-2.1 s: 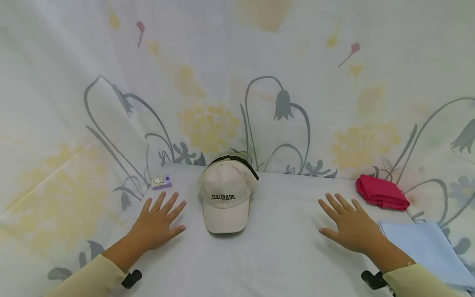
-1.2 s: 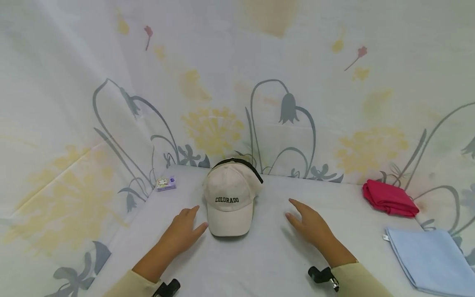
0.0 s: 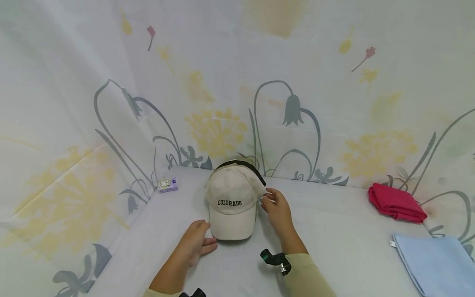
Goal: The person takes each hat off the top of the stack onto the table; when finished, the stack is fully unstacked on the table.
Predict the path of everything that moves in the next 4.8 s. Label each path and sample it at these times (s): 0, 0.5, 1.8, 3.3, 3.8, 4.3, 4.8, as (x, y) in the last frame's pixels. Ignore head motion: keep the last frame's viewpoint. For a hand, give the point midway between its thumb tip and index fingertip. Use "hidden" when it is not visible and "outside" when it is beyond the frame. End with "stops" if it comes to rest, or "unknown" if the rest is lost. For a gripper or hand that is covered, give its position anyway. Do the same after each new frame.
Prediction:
cream COLORADO baseball cap: (232, 203) (231, 201) (238, 211) (277, 216) (288, 213) (295, 208) (300, 205)
left hand: (209, 220) (209, 222) (221, 232) (256, 235) (267, 231) (275, 225) (280, 221)
right hand: (266, 192) (263, 192) (273, 201) (313, 208) (324, 207) (330, 204) (334, 201)

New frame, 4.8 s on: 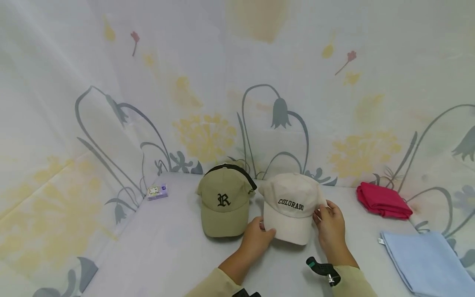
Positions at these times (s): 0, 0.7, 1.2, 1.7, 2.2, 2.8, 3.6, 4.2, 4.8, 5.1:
cream COLORADO baseball cap: (290, 206) (287, 205) (283, 202) (277, 201) stops
left hand: (272, 224) (273, 228) (269, 225) (266, 224) (267, 225) (264, 223) (258, 231) (245, 237) (226, 234) (213, 229)
right hand: (324, 201) (318, 199) (313, 196) (306, 195) (305, 196) (308, 199) (310, 207) (291, 207) (273, 208) (265, 208)

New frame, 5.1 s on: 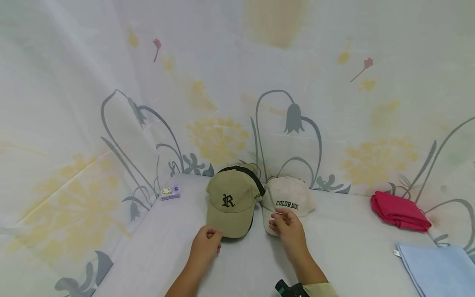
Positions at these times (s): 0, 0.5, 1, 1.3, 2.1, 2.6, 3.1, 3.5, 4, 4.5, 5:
olive baseball cap with black R: (230, 203) (230, 203) (230, 203) (230, 203) (229, 205) (228, 208) (229, 213) (231, 218) (236, 224) (247, 229) (259, 231)
left hand: (223, 231) (208, 225) (207, 217) (207, 218) (210, 222) (211, 226) (212, 231) (213, 235) (218, 242) (227, 246) (238, 247)
right hand: (276, 212) (265, 208) (262, 199) (260, 198) (258, 201) (256, 203) (258, 206) (260, 210) (267, 214) (278, 219) (291, 224)

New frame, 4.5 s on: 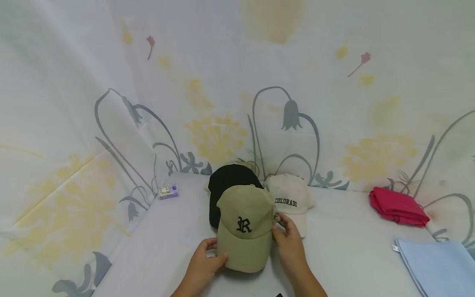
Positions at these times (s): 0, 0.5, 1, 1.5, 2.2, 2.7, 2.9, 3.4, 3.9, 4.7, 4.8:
olive baseball cap with black R: (245, 227) (258, 229) (273, 230) (289, 232) (313, 232) (331, 230) (336, 228) (342, 222) (347, 216) stops
left hand: (226, 245) (236, 246) (251, 246) (266, 247) (287, 246) (305, 243) (310, 242) (320, 240) (328, 235) (331, 236) (332, 236)
right hand: (276, 217) (289, 221) (305, 225) (322, 227) (345, 230) (362, 227) (368, 223) (376, 219) (376, 213) (373, 210) (373, 209)

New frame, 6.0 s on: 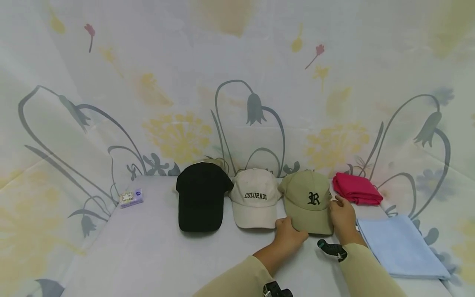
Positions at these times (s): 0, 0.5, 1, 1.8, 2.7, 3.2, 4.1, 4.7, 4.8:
left hand: (300, 227) (295, 232) (282, 240) (243, 234) (194, 221) (176, 221) (180, 219) stops
right hand: (336, 198) (335, 197) (307, 205) (278, 208) (252, 203) (243, 199) (234, 189) (229, 189) (230, 189)

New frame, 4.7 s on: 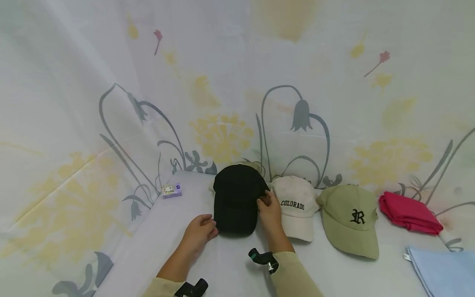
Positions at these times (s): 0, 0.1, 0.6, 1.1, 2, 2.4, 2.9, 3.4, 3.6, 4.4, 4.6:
plain black baseball cap: (237, 199) (237, 199) (237, 199) (236, 199) (235, 205) (237, 209) (241, 222) (251, 229) (254, 232) (274, 237) (282, 237)
left hand: (216, 219) (217, 219) (218, 220) (218, 222) (216, 231) (217, 237) (221, 246) (228, 250) (230, 253) (249, 258) (256, 257)
right hand: (264, 193) (264, 194) (265, 194) (265, 195) (264, 200) (266, 204) (271, 212) (281, 218) (285, 220) (306, 225) (314, 226)

